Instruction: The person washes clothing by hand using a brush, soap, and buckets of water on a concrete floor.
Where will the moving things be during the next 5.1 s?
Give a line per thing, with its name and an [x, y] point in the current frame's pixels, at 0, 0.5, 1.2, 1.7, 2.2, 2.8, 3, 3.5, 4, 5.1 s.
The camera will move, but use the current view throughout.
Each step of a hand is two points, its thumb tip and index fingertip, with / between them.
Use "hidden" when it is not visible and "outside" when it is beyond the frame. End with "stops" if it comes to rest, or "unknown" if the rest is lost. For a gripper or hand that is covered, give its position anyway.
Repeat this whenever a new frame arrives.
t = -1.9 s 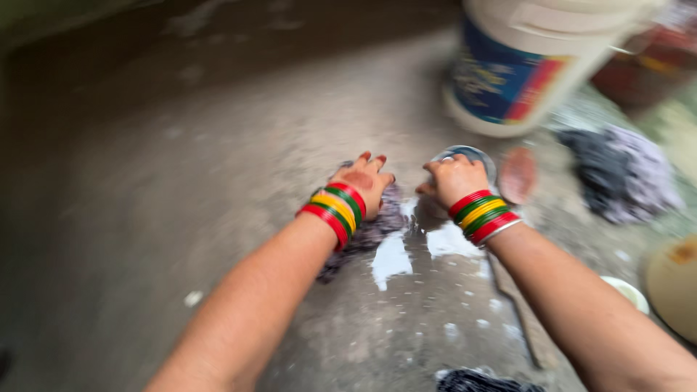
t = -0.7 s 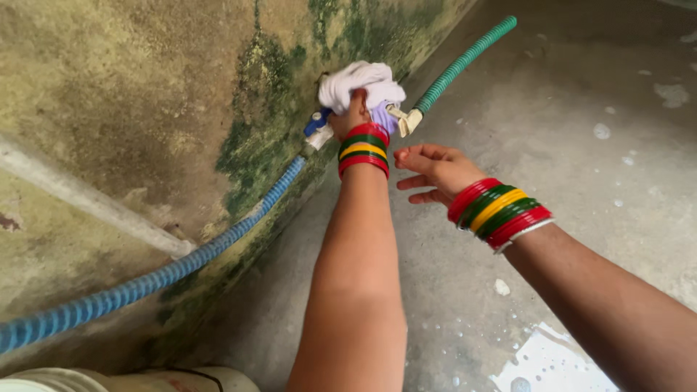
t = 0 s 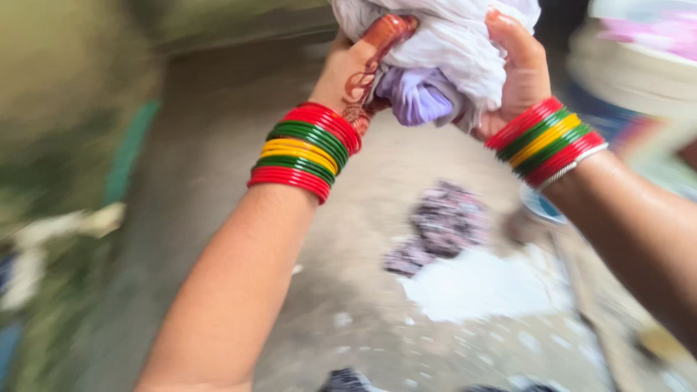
white and lavender cloth bundle: [438, 54] outside outside stops
red jar lid: hidden outside outside outside outside outside outside outside outside [688, 331]
left hand: [401, 27]/[411, 23] outside outside outside outside outside outside outside outside [622, 320]/[618, 320]
right hand: [489, 12]/[444, 7] outside outside outside outside outside outside outside outside [674, 335]/outside

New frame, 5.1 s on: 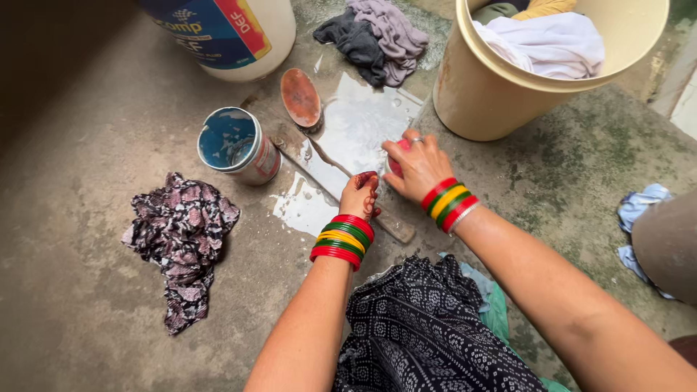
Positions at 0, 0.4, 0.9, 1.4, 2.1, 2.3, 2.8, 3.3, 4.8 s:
red jar lid: [397, 159] [454, 183] [654, 197] outside outside stops
small cream jar: [404, 182] [403, 189] [550, 214] hidden hidden hidden outside stops
wooden washing paddle: [330, 177] [330, 177] [330, 177] [330, 177] [322, 173] [310, 149] outside outside hidden
oval scrub brush: [301, 98] [301, 98] [301, 98] [301, 98] [301, 98] [301, 98] [301, 98] [301, 98] [305, 82]
left hand: [373, 177]/[374, 175] [368, 164]/[398, 179] [556, 262]/[603, 220] outside [364, 212]/[358, 203] [380, 200]/[366, 171] [682, 231]/outside outside [336, 108]/[310, 77]
right hand: [388, 177]/[389, 143] [435, 196]/[433, 163] [585, 181]/[552, 196] outside [367, 200]/[369, 185] [381, 201]/[383, 187] [662, 239]/outside outside [390, 56]/[398, 38]

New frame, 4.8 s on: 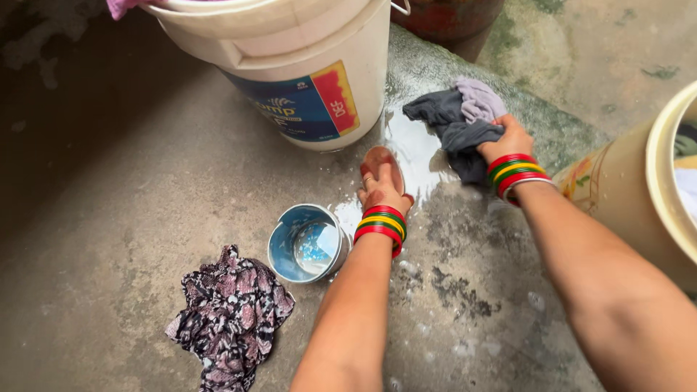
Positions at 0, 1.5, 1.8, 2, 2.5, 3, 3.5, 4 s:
oval scrub brush: [381, 169] outside outside outside outside outside stops
dark grey and mauve clothes: [462, 122] outside outside outside stops
left hand: [411, 199]/[386, 160] outside outside outside outside outside outside [507, 358]/[529, 352]
right hand: [480, 144]/[493, 125] outside outside outside outside outside outside outside

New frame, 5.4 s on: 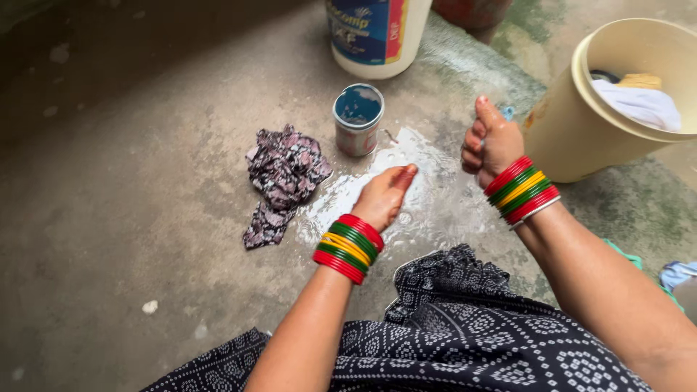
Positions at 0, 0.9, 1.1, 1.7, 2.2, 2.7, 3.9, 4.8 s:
light blue cloth with red print: [505, 114] outside outside outside hidden hidden outside outside
small tub with blue interior: [358, 118] [358, 118] [358, 118] [358, 118] [358, 118] [357, 111] [586, 254] [620, 355]
left hand: [413, 169]/[419, 184] [625, 215]/[621, 208] [694, 235]/[689, 224] outside [472, 155]/[473, 145] [349, 145]/[349, 139] [559, 236]/[554, 225] [407, 165]/[406, 165]
right hand: [483, 94]/[485, 130] outside outside outside [490, 142]/[481, 138] [356, 144]/[352, 122] [562, 235]/[570, 239] [431, 147]/[431, 148]

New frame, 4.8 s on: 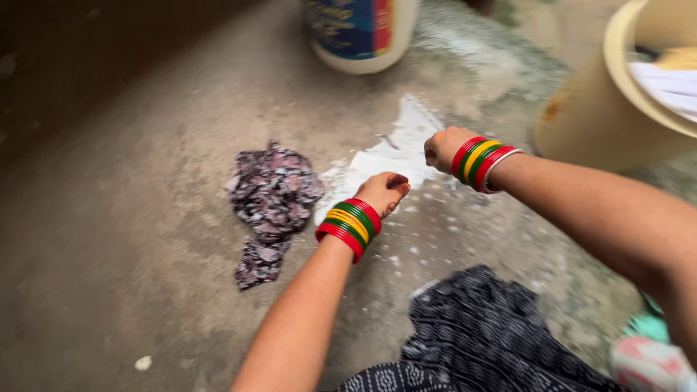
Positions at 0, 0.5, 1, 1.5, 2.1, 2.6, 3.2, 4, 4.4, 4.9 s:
small dark thread scrap: [387, 140] [385, 139] [387, 155] hidden hidden hidden hidden hidden hidden hidden
left hand: [408, 187]/[406, 184] [382, 182]/[384, 180] [386, 175]/[387, 172] [590, 225]/[584, 213] outside [433, 66]/[422, 55] outside outside outside outside
right hand: [433, 161]/[433, 160] [386, 150]/[398, 143] [396, 155]/[403, 154] [602, 224]/[589, 220] outside [457, 76]/[465, 62] outside outside outside outside

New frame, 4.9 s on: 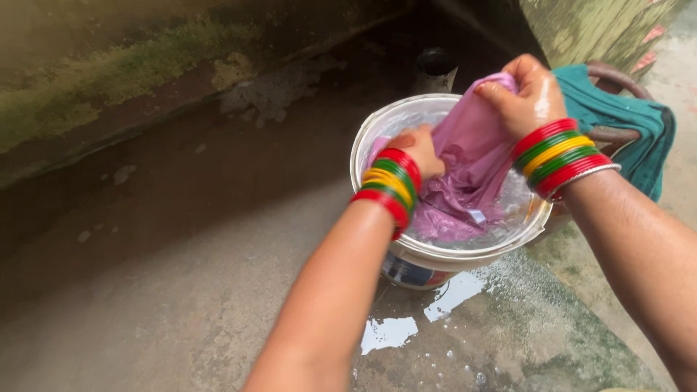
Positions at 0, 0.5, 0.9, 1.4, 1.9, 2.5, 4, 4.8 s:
pink and white garment: [463, 163] [447, 159] [466, 194] [454, 168] [447, 156] [454, 154] [428, 178] [457, 132]
left hand: [443, 167]/[436, 138] [418, 46]/[420, 56] [431, 173]/[434, 163] [400, 216]/[405, 209] [408, 227]/[411, 217] [414, 222]/[412, 213] [396, 225]/[394, 214] [427, 206]/[423, 200]
right hand: [482, 88]/[502, 88] [483, 167]/[493, 151] [502, 180]/[499, 169] [489, 214]/[486, 199] [488, 223]/[491, 206] [483, 226]/[490, 212] [444, 213]/[444, 201] [439, 180]/[440, 161]

